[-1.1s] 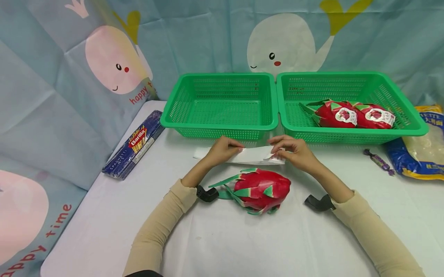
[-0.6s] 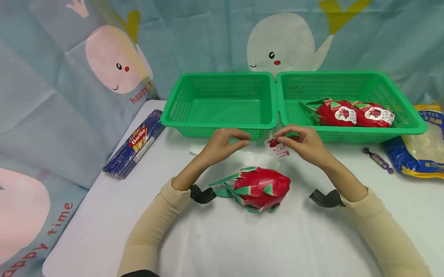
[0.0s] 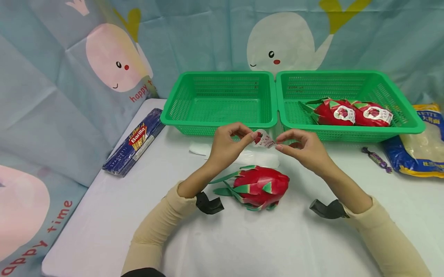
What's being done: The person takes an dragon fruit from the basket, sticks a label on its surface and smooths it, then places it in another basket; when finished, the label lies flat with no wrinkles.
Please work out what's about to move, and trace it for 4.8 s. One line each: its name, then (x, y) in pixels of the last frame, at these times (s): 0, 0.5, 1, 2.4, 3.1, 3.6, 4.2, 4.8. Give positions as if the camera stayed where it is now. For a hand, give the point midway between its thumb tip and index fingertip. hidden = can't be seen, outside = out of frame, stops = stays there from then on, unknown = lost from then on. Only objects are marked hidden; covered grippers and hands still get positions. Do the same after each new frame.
red dragon fruit: (259, 187) (259, 187) (259, 187) (259, 187) (264, 193) (265, 192) (262, 177) (262, 176)
white and red fruit label: (263, 139) (267, 149) (269, 167) (269, 180) (267, 184) (269, 183) (269, 173) (268, 170)
left hand: (252, 137) (251, 146) (252, 167) (249, 179) (261, 185) (256, 193) (257, 189) (252, 184)
right hand: (274, 143) (277, 150) (276, 163) (273, 178) (271, 184) (271, 190) (275, 181) (274, 178)

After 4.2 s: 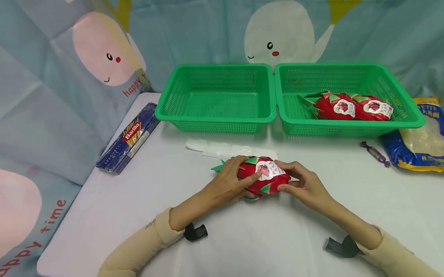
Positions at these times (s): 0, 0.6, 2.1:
red dragon fruit: (262, 177) (262, 176) (267, 189)
right hand: (274, 179) (273, 176) (251, 174)

